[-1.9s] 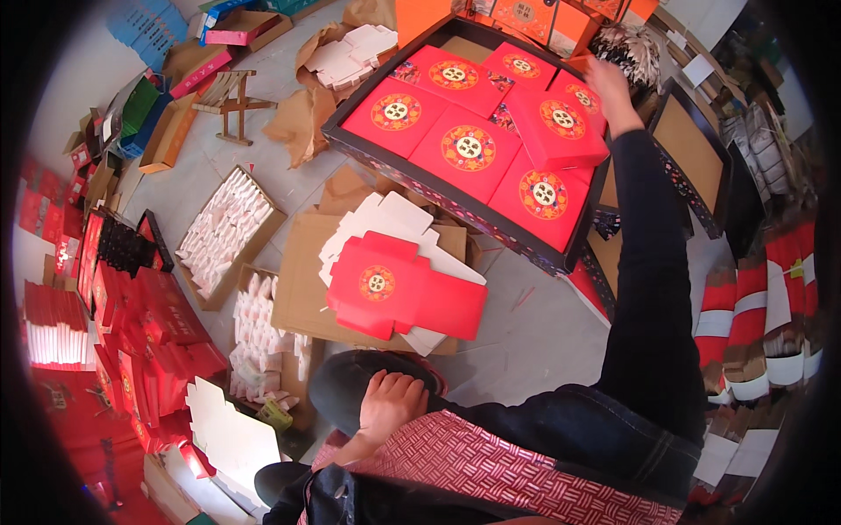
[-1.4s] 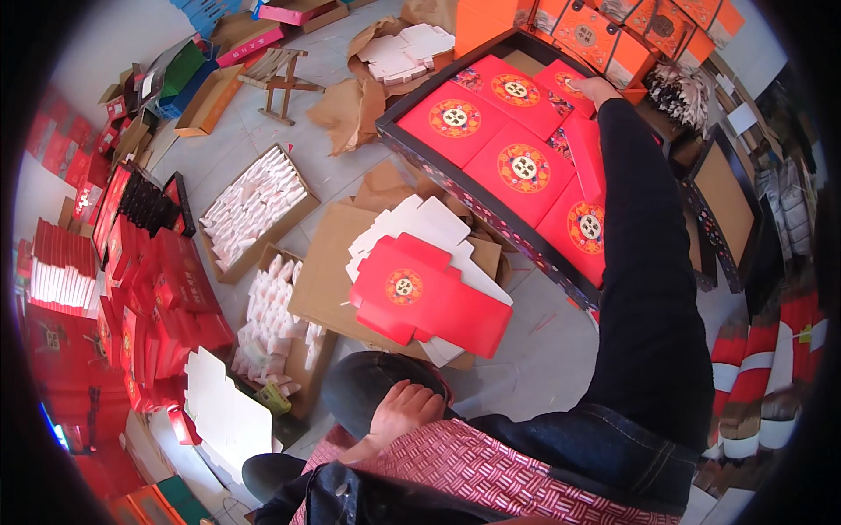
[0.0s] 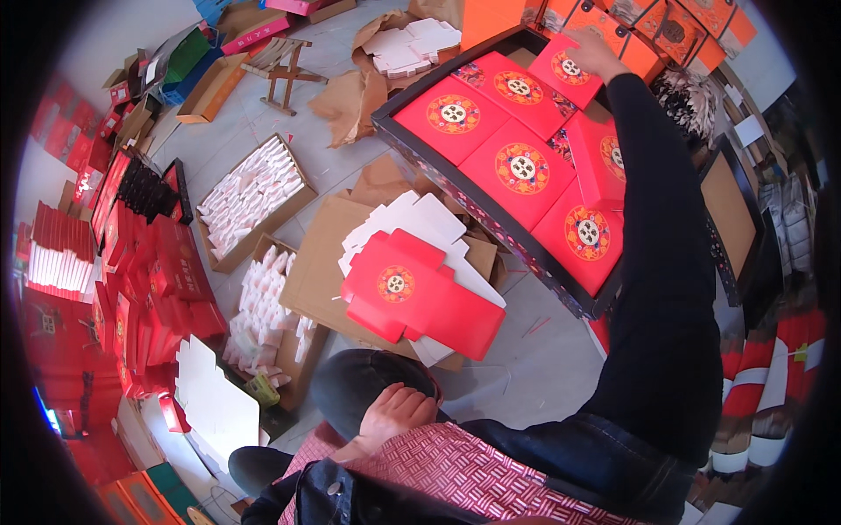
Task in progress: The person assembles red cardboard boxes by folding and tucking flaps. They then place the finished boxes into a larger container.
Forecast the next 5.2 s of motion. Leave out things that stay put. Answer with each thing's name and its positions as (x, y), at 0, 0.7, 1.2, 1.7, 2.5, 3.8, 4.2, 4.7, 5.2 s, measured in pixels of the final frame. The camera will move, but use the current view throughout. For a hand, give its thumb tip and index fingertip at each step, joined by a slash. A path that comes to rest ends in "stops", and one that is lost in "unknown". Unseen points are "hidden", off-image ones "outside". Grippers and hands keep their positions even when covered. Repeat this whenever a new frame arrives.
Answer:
small red box with round emblem: (568, 70) (536, 67) (533, 60) (533, 60) (533, 60) (533, 60) (533, 60) (533, 60) (500, 64)
small red box with round emblem: (602, 160) (602, 160) (602, 160) (621, 173) (630, 98) (584, 87) (557, 73) (557, 73) (548, 77)
left hand: (430, 411)/(430, 403) (428, 418)/(429, 405) (426, 416)/(428, 408) (426, 413)/(426, 408) (422, 414)/(419, 411) (416, 417)/(418, 412) (422, 418)/(423, 414) (426, 395)/(424, 381) (436, 192)/(437, 191)
right hand: (563, 55)/(561, 34) (564, 77)/(568, 78) (570, 62)/(582, 70) (625, 154)/(626, 176) (639, 100)/(639, 112) (596, 92)/(620, 86) (577, 103)/(591, 90) (574, 106)/(585, 102) (621, 234)/(640, 216)

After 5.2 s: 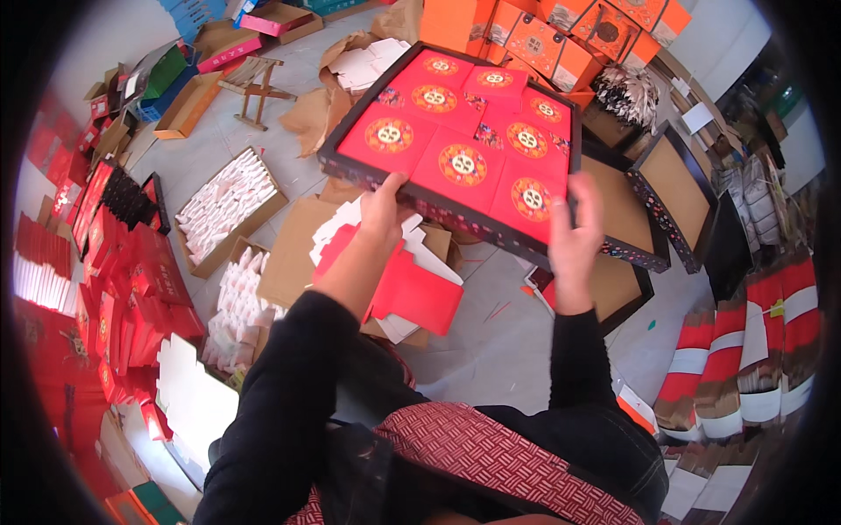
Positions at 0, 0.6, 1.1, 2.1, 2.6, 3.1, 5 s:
black tray of red boxes: (460, 142) (270, 390) (266, 450) (255, 430) stops
small red box with round emblem: (442, 67) (158, 454) outside (159, 464) (159, 464) (159, 464) (173, 460)
small red box with round emblem: (495, 83) (205, 309) (200, 464) (178, 413) (185, 407) (194, 407) (184, 427)
left hand: (400, 175)/(402, 176) (313, 501)/(307, 483) (192, 412)/(180, 400) (145, 346)/(143, 348) (162, 343)/(162, 337) (165, 349)/(155, 339) outside/(260, 513)
right hand: (556, 198)/(573, 184) (393, 352)/(381, 308) (316, 393)/(282, 351) (191, 377)/(193, 376) (206, 376)/(203, 368) (213, 368)/(205, 369) (385, 415)/(376, 384)

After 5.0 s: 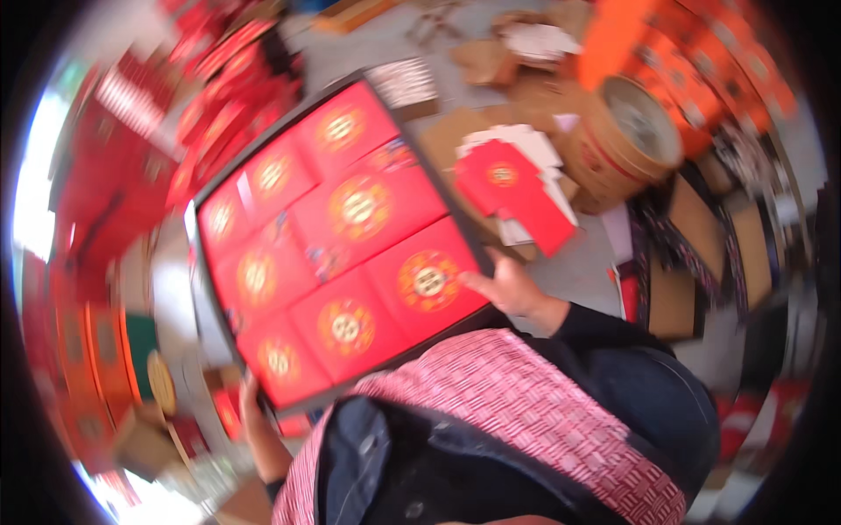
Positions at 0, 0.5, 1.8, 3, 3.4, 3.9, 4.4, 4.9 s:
black tray of red boxes: (328, 243) (590, 93) (412, 111) stops
small red box with round emblem: (222, 219) (514, 11) (562, 49) hidden hidden hidden hidden hidden
small red box with round emblem: (273, 177) (570, 23) (585, 46) hidden hidden hidden hidden hidden
red and white flat box blank: hidden hidden (240, 236) (235, 239) (225, 248) (215, 252) (227, 258) (208, 261)
left hand: (248, 363)/(253, 346) (447, 130)/(457, 129) (362, 299)/(360, 259) (233, 337)/(224, 333) (224, 259)/(223, 261) (224, 249)/(230, 252) (212, 256)/(216, 268) (189, 266)/(220, 250)
right hand: (467, 273)/(470, 249) (682, 199)/(662, 181) (548, 196)/(558, 182) (295, 221)/(295, 223) (240, 224)/(243, 245) (224, 231)/(222, 223) (243, 248)/(246, 242) (216, 273)/(220, 271)

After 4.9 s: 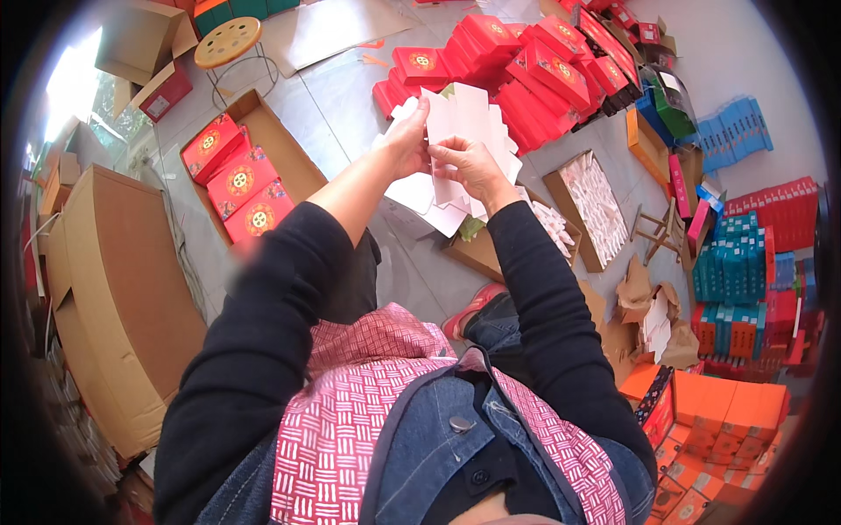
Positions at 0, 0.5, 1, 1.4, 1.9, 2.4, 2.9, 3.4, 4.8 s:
red and white flat box blank: (457, 144) (450, 143) (448, 140) (449, 140) (456, 144) (457, 147) (449, 149) (481, 134) (564, 317)
left hand: (425, 96)/(450, 132) (422, 94)/(446, 130) (419, 107)/(433, 117) (413, 104)/(430, 112) (430, 102)/(443, 115) (438, 115)/(447, 122) (416, 119)/(413, 119) (442, 118)/(412, 92) (509, 224)/(511, 183)
right hand: (433, 147)/(433, 148) (435, 140)/(434, 140) (430, 171)/(430, 134) (433, 183)/(426, 135) (428, 161)/(437, 123) (439, 127)/(447, 124) (474, 129)/(470, 128) (518, 128)/(519, 129) (667, 288)/(639, 284)

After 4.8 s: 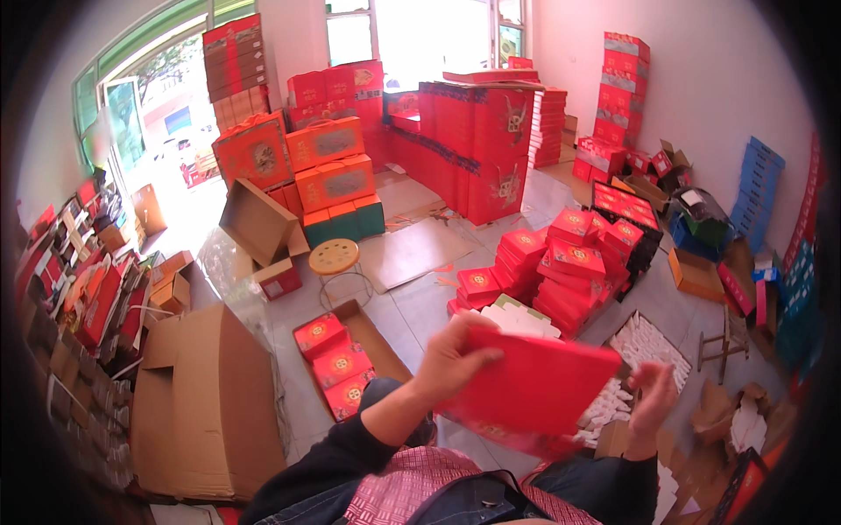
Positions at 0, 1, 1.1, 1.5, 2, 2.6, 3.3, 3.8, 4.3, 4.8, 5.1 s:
red and white flat box blank: (526, 387) (563, 469) (564, 480) (575, 500) (577, 496) (573, 492) (565, 489) (562, 484) (560, 483) (593, 446) (600, 411)
left hand: (496, 351)/(491, 329) (549, 437)/(555, 417) (556, 453)/(562, 434) (565, 477)/(574, 461) (564, 478)/(569, 462) (563, 466)/(564, 464) (559, 460)/(561, 461) (554, 454)/(556, 456) (555, 455)/(556, 457) (624, 400)/(626, 379) (593, 461)/(592, 466)
right hand: (665, 373)/(644, 383) (576, 419)/(563, 414) (581, 445)/(569, 434) (600, 453)/(582, 460) (591, 463)/(582, 449) (581, 464)/(572, 448) (578, 469)/(569, 450) (580, 476)/(569, 455) (572, 487)/(567, 456) (612, 474)/(612, 458) (602, 463)/(615, 441)

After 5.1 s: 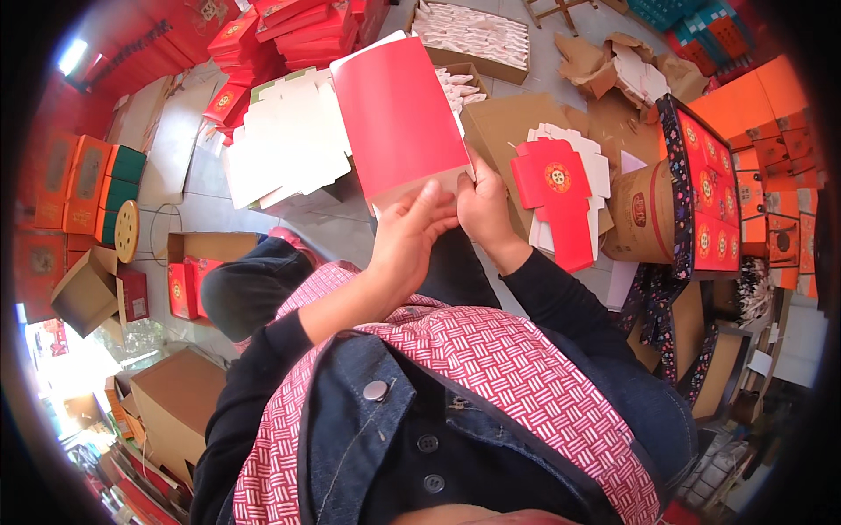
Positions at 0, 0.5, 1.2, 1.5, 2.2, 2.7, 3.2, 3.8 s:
red and white flat box blank: (401, 121) (405, 119) (400, 120) (398, 123) (395, 119) (390, 123) (401, 188) (438, 199)
left hand: (440, 185)/(448, 188) (427, 163)/(432, 159) (424, 163)/(427, 157) (421, 162)/(427, 156) (429, 160)/(434, 154) (425, 164)/(428, 154) (369, 156)/(332, 121) (383, 136)/(396, 122)
right hand: (466, 173)/(459, 139) (480, 128)/(456, 121) (469, 130)/(452, 122) (466, 124)/(447, 119) (461, 132)/(452, 114) (453, 156)/(454, 118) (467, 244)/(473, 197) (495, 140)/(483, 123)

